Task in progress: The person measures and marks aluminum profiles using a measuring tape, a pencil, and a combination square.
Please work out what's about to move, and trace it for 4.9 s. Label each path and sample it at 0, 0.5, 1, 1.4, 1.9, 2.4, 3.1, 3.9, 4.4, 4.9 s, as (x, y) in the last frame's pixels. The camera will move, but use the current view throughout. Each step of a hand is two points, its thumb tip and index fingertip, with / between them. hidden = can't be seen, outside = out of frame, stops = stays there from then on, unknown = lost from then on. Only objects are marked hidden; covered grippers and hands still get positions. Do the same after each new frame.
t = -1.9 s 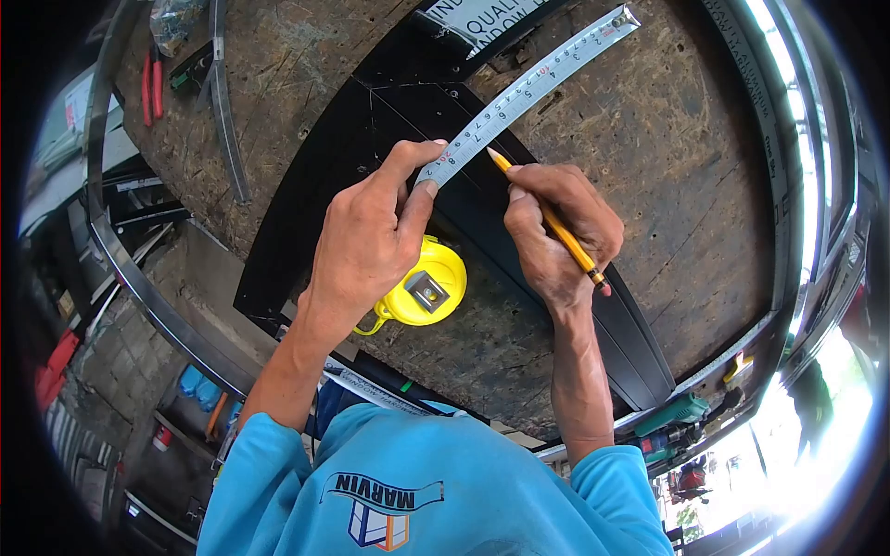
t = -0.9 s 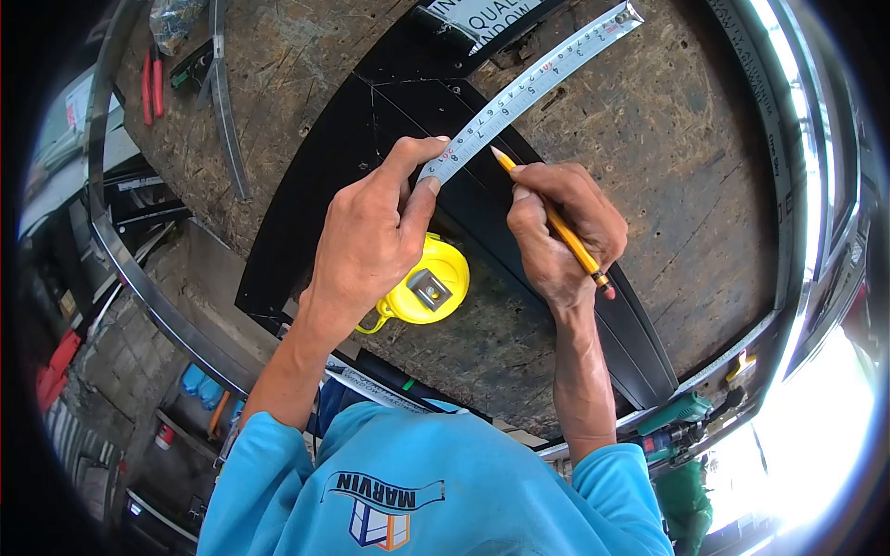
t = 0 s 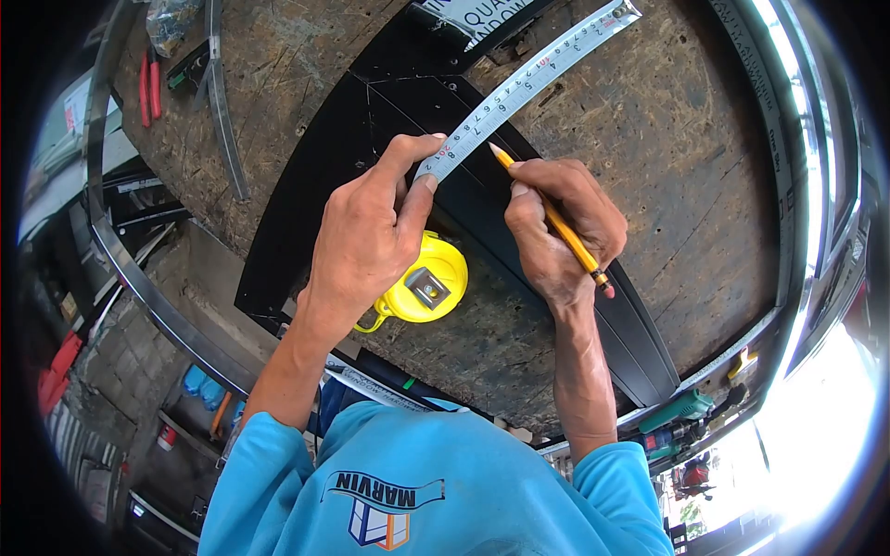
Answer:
yellow pencil: (552, 217) (551, 218) (567, 210) (690, 158) (544, 177) (542, 168) (533, 166) (700, 157) (637, 76) (645, 84)
right hand: (520, 189)/(518, 174) (519, 187)/(518, 173) (533, 184)/(530, 167) (650, 114)/(618, 125) (567, 213)/(545, 175) (565, 207)/(545, 168) (543, 198)/(539, 166) (708, 127)/(625, 117) (623, 71)/(572, 47) (617, 80)/(581, 74)

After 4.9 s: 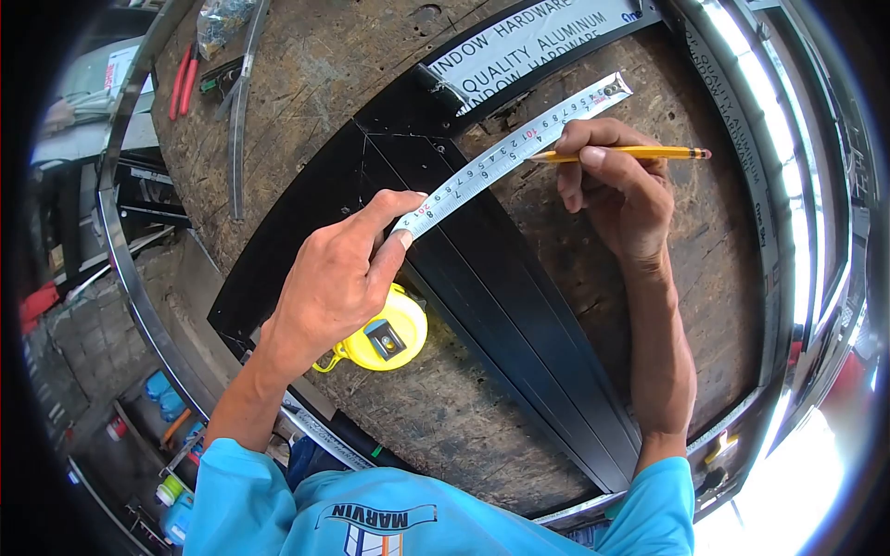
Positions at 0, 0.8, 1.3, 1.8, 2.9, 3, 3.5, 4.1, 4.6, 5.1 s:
yellow pencil: (620, 153) (568, 172) (584, 186) (582, 189) (561, 200) stops
right hand: (593, 149)/(560, 143) (522, 194)/(502, 185) (539, 205)/(522, 201) (533, 207)/(514, 201) (517, 211)/(498, 200) stops

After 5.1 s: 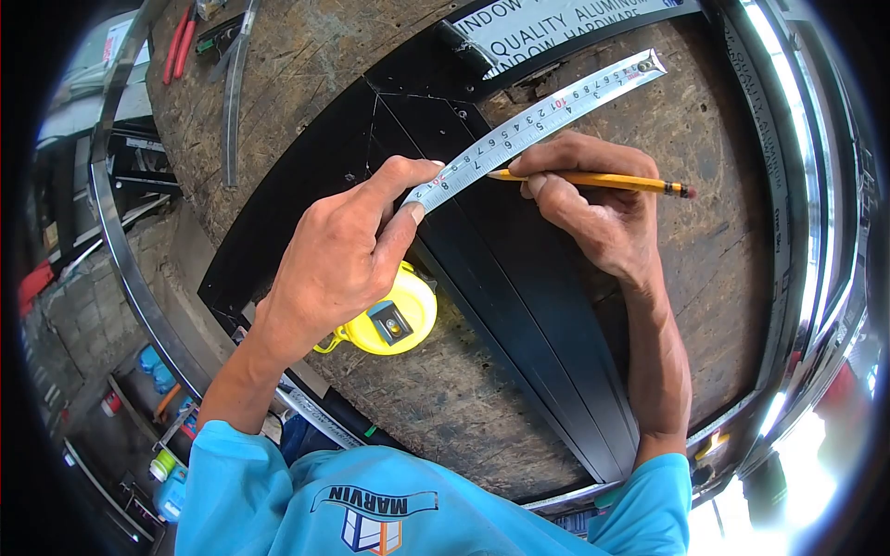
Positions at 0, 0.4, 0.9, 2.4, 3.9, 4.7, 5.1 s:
yellow tape measure: (391, 314) (391, 313) (388, 318) (516, 519) (554, 496) stops
yellow pencil: (591, 179) (615, 167) (648, 147) outside (637, 484) (635, 483) (664, 483)
left hand: (411, 207)/(431, 166) (410, 211)/(429, 169) (407, 209)/(425, 168) (554, 507)/(557, 493) (593, 471)/(620, 459) stops
right hand: (544, 184)/(521, 171) (575, 178)/(549, 163) (634, 154)/(599, 150) outside/(556, 548) (631, 482)/(639, 477) (633, 480)/(635, 479) (656, 481)/(663, 474)

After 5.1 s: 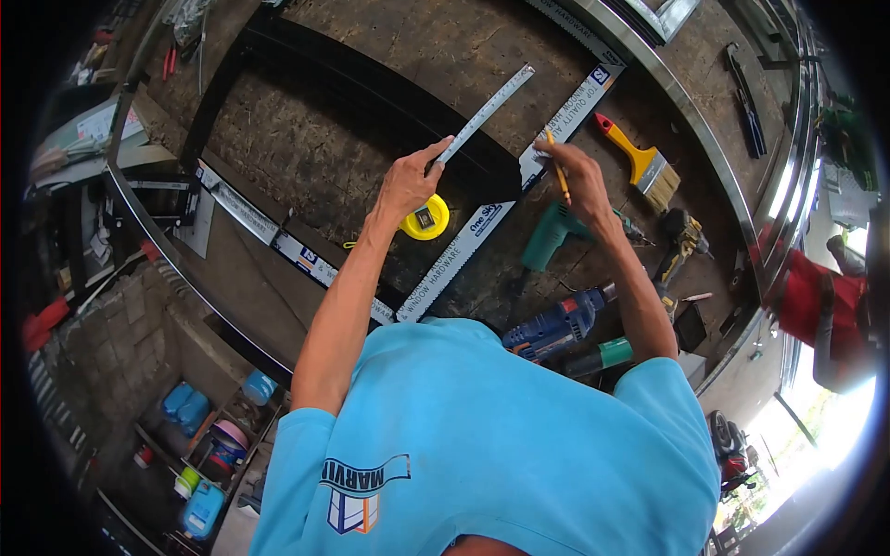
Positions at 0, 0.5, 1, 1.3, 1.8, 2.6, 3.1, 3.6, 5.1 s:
yellow pencil: (559, 170) (491, 107) (497, 106) (499, 107) (500, 107) (499, 106) (545, 90) (514, 147) (509, 157)
right hand: (546, 171)/(536, 149) (496, 109)/(473, 99) (492, 103)/(475, 102) (500, 107)/(480, 105) (493, 106)/(478, 104) (487, 102)/(476, 100) (528, 88)/(511, 84) (497, 151)/(485, 144) (486, 153)/(486, 145)

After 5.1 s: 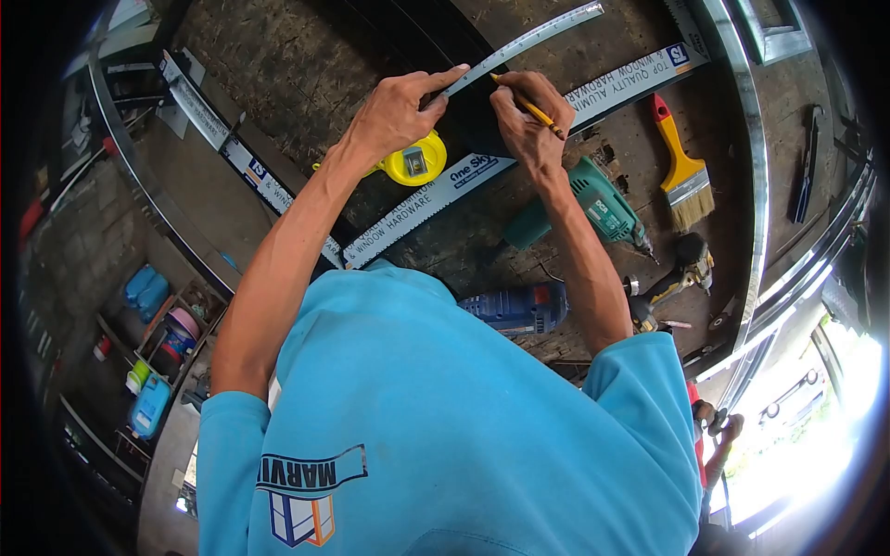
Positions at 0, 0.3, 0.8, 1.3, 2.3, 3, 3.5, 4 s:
yellow tape measure: (414, 158) (414, 159) (415, 159) (412, 161) (390, 175) stops
yellow pencil: (528, 106) (528, 106) (527, 106) (557, 124) (546, 125) stops
left hand: (443, 101)/(466, 67) (443, 101)/(467, 67) (444, 101)/(466, 67) (438, 102)/(456, 69) (419, 119)/(441, 86) stops
right hand: (500, 91)/(503, 81) (500, 91)/(503, 81) (501, 90)/(503, 81) (542, 97)/(537, 87) (528, 102)/(527, 91) stops

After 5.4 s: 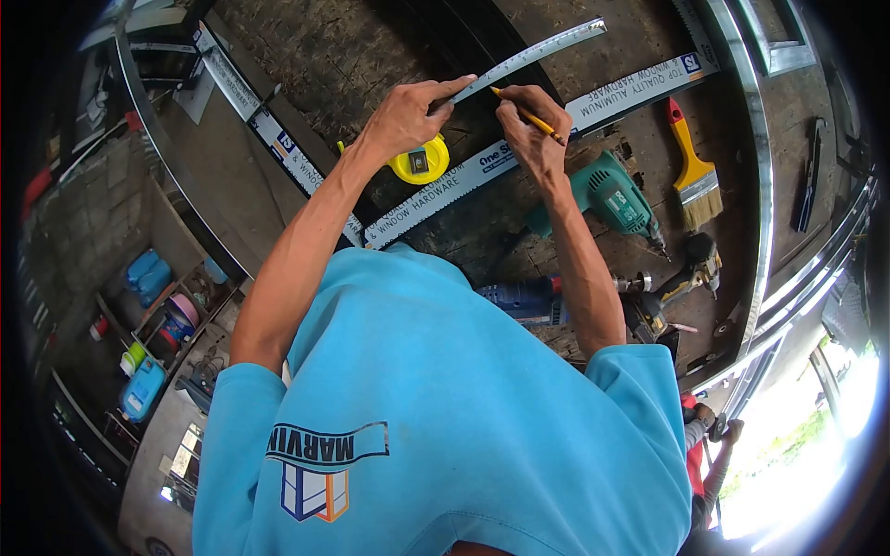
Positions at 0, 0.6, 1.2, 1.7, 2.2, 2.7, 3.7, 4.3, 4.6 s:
yellow pencil: (528, 115) (528, 114) (527, 115) (548, 112) (557, 106) stops
right hand: (505, 104)/(505, 96) (504, 104)/(503, 93) (503, 104)/(503, 95) (523, 98)/(517, 91) (542, 88)/(527, 82) (547, 87)/(532, 79) unknown

